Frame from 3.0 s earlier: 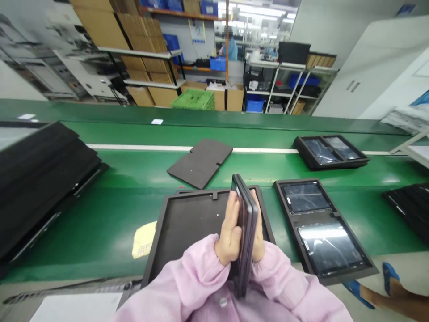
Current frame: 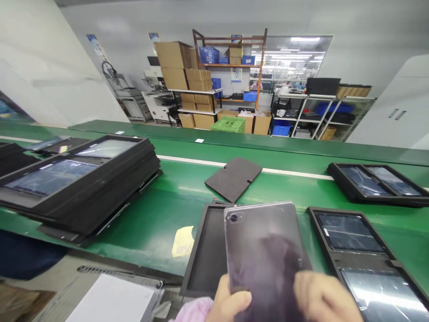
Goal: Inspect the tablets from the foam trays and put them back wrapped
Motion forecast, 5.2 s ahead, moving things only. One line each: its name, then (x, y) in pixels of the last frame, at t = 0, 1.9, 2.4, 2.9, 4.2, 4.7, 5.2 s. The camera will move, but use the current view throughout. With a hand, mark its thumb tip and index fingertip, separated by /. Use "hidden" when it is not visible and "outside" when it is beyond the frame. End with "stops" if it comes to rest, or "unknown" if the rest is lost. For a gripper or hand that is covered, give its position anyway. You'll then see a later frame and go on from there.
gray tablet in clear film: (267, 264) hidden hidden (281, 241) (278, 254) (401, 303) (392, 299)
gray tablet in clear film: hidden (267, 250) (271, 260) (254, 250) (219, 232) (350, 216) (353, 231)
black two-slot foam tray: (241, 252) (241, 252) (241, 252) (241, 252) (249, 243) (376, 260) (369, 259)
left hand: (246, 292)/(246, 277) (242, 276)/(246, 263) (239, 302)/(241, 279) (229, 279)/(232, 269) unknown
right hand: (299, 294)/(299, 305) outside unknown

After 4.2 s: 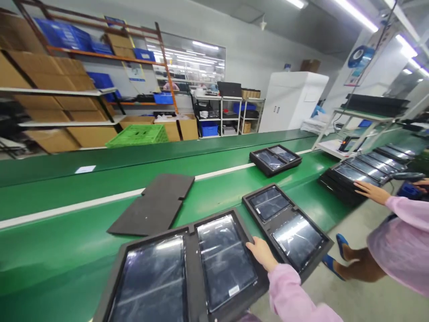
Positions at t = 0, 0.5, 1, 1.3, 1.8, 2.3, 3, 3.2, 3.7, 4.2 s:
gray tablet in clear film: (225, 259) (300, 235) (294, 233) stops
gray tablet in clear film: (151, 284) (268, 190) (273, 200) stops
black two-slot foam tray: (192, 271) (286, 214) stops
right hand: (248, 244)/(248, 245) (312, 258)/(311, 258) unknown

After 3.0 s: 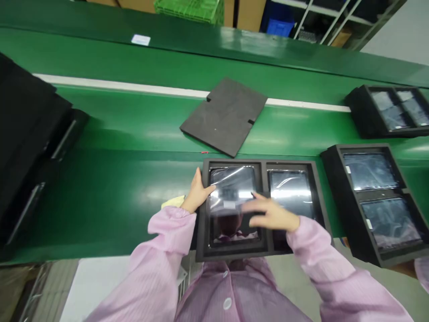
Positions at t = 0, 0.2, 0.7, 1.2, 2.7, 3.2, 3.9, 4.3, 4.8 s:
gray tablet in clear film: (234, 204) (234, 204) (234, 204) (234, 204) (234, 204) (239, 215) (255, 247) (249, 277) (247, 233)
gray tablet in clear film: (294, 204) (294, 204) (294, 204) (294, 204) (286, 217) (235, 210) (252, 246) (247, 275) (245, 238)
left hand: (213, 186)/(196, 168) (214, 186)/(198, 171) (278, 223)/(278, 208) (274, 212)/(267, 192) (281, 200)/(275, 200) (216, 211)/(211, 197) (220, 249)/(215, 234) (220, 306)/(218, 263) (216, 255)/(212, 219)
right hand: (247, 225)/(241, 216) (263, 255)/(258, 245) (303, 185)/(301, 187) (323, 230)/(311, 228) (312, 215)/(306, 202) (252, 200)/(255, 197) (274, 266)/(274, 236) (282, 294)/(281, 259) (257, 238)/(255, 224)

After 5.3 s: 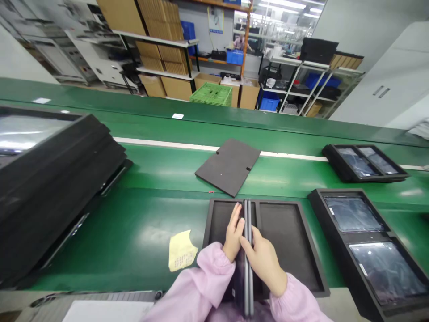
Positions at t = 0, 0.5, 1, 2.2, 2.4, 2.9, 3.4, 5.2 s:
gray tablet in clear film: (251, 258) (244, 250) (241, 247) (236, 248) (244, 266) (245, 254) (243, 227) hidden
gray tablet in clear film: (245, 258) (239, 247) (238, 244) (231, 248) (238, 268) (241, 255) (239, 227) hidden
left hand: (242, 217)/(240, 205) (241, 207)/(241, 200) (239, 207)/(239, 199) (228, 252)/(225, 231) (233, 241)/(238, 220) (238, 211)/(243, 201) (235, 220)/(231, 201) unknown
right hand: (243, 236)/(245, 227) (243, 206)/(242, 199) (241, 208)/(241, 201) (242, 256)/(242, 234) (250, 241)/(243, 219) (248, 209)/(241, 199) (246, 224)/(245, 204) unknown

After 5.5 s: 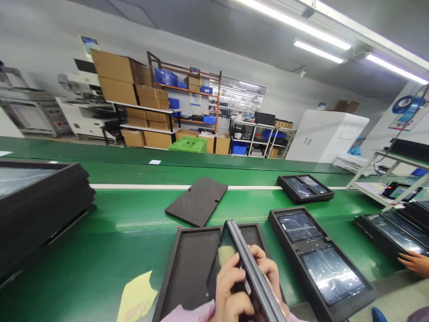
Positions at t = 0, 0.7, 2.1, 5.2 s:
gray tablet in clear film: (256, 271) (254, 253) (251, 287) (227, 265)
gray tablet in clear film: (243, 271) (242, 288) (228, 310) outside
left hand: (238, 275)/(241, 254) (220, 258)/(217, 244) (214, 280)/(209, 276) (215, 282)/(213, 269)
right hand: (260, 280)/(254, 277) (278, 291)/(276, 250) (258, 286)/(264, 309) (251, 230)/(254, 239)

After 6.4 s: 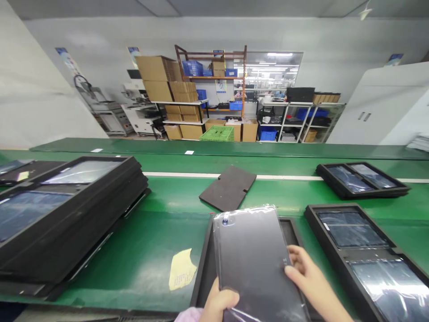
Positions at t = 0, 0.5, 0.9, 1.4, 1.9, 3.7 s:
black two-slot foam tray: (251, 267) (251, 267) (251, 267) (251, 267) (251, 267) (295, 243)
gray tablet in clear film: (258, 268) (300, 264) (285, 261) (283, 260) (283, 260) (332, 262)
gray tablet in clear film: hidden (205, 264) (218, 272) (237, 259) hidden (263, 221)
left hand: (237, 295)/(239, 277) (201, 277)/(197, 270) (205, 291)/(202, 280) (222, 283)/(222, 267) unknown
right hand: (287, 261)/(287, 250) (300, 250)/(297, 238) (265, 254)/(262, 246) (259, 248)/(272, 265) (242, 289)/(245, 313) (365, 295)/(362, 283)

